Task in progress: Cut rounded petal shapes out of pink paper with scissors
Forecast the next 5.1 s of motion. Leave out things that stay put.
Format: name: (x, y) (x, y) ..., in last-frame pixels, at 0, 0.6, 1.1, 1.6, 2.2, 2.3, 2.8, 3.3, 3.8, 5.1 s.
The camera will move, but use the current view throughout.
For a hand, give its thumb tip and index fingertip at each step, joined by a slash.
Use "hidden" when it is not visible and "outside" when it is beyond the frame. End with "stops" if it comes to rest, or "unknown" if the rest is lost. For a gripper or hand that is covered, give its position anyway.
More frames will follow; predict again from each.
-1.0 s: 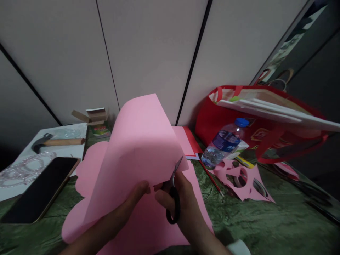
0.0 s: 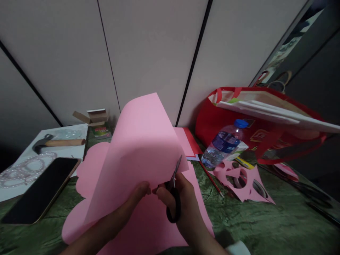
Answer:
black-handled scissors: (174, 188) (174, 188) (176, 186) (176, 186) (174, 187) (172, 188) (169, 189) (169, 189) (169, 189) (166, 193)
right hand: (154, 187)/(160, 183) (155, 186)/(161, 184) (156, 185)/(162, 183) (156, 185)/(164, 183) (156, 185)/(161, 183) (154, 187)/(159, 184) (150, 193)/(157, 182) (151, 189)/(161, 180) (151, 188)/(163, 183) (147, 190)/(156, 182)

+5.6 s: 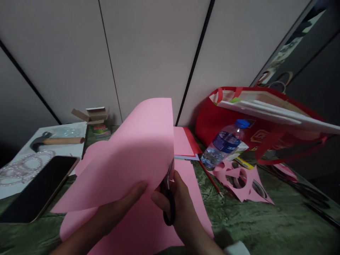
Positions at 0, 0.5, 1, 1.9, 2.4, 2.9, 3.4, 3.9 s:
left hand: (142, 180)/(133, 184) (141, 179)/(132, 189) (141, 179)/(132, 192) (134, 173)/(128, 173) (143, 179)/(133, 196) (145, 181)/(134, 199) stops
right hand: (146, 194)/(162, 182) (148, 192)/(162, 182) (146, 194)/(161, 182) (147, 195)/(157, 183) (144, 195)/(156, 178) (145, 194)/(158, 176) (146, 192)/(159, 176) (146, 192)/(157, 178)

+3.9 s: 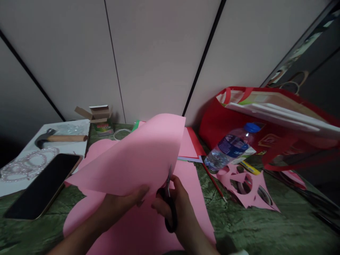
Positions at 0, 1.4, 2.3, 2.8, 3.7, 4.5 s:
left hand: (147, 185)/(136, 204) (144, 179)/(136, 200) (144, 179)/(137, 199) (146, 183)/(140, 203) (145, 183)/(138, 199) (141, 181)/(137, 187)
right hand: (149, 197)/(160, 181) (153, 203)/(160, 181) (153, 202)/(159, 179) (150, 199)/(163, 178) (150, 197)/(163, 178) (154, 199)/(163, 178)

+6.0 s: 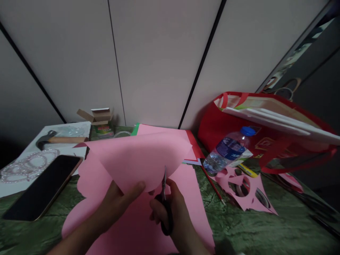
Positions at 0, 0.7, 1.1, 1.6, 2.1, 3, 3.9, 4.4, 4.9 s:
pink paper sheet with traced petal outline: (140, 160) (143, 162) (143, 162) (143, 162) (144, 162) (148, 161) stops
left hand: (143, 180)/(146, 181) (148, 188)/(143, 199) (149, 187)/(143, 199) (146, 186)/(141, 199) (145, 185)/(140, 197) (140, 183)/(136, 193) (143, 186)/(141, 195) (143, 187)/(140, 197) (140, 186)/(138, 194)

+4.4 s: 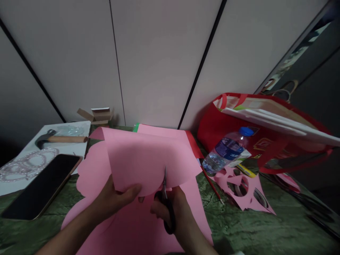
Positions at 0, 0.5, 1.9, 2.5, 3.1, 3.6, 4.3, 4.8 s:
black-handled scissors: (165, 198) (165, 198) (160, 201) (158, 201) (157, 201) (157, 201) (162, 197) (162, 196)
left hand: (142, 186)/(139, 196) (140, 184)/(138, 193) (143, 176)/(145, 175) (140, 176)/(142, 171) (139, 180)/(139, 172) (138, 182)/(140, 178) (144, 182)/(148, 180) (144, 183)/(144, 172)
right hand: (149, 204)/(153, 187) (148, 206)/(156, 193) (146, 212)/(151, 188) (144, 209)/(144, 195) (147, 208)/(143, 182) (143, 205)/(143, 200) (146, 204)/(152, 200) (147, 203)/(155, 201)

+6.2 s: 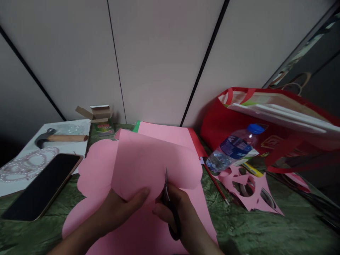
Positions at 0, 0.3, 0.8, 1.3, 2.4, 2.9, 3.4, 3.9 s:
left hand: (146, 185)/(145, 173) (146, 184)/(145, 172) (146, 184)/(146, 175) (151, 187)/(153, 191) (152, 187)/(154, 191) (153, 187)/(153, 194) (153, 190)/(155, 190) (152, 188)/(154, 189)

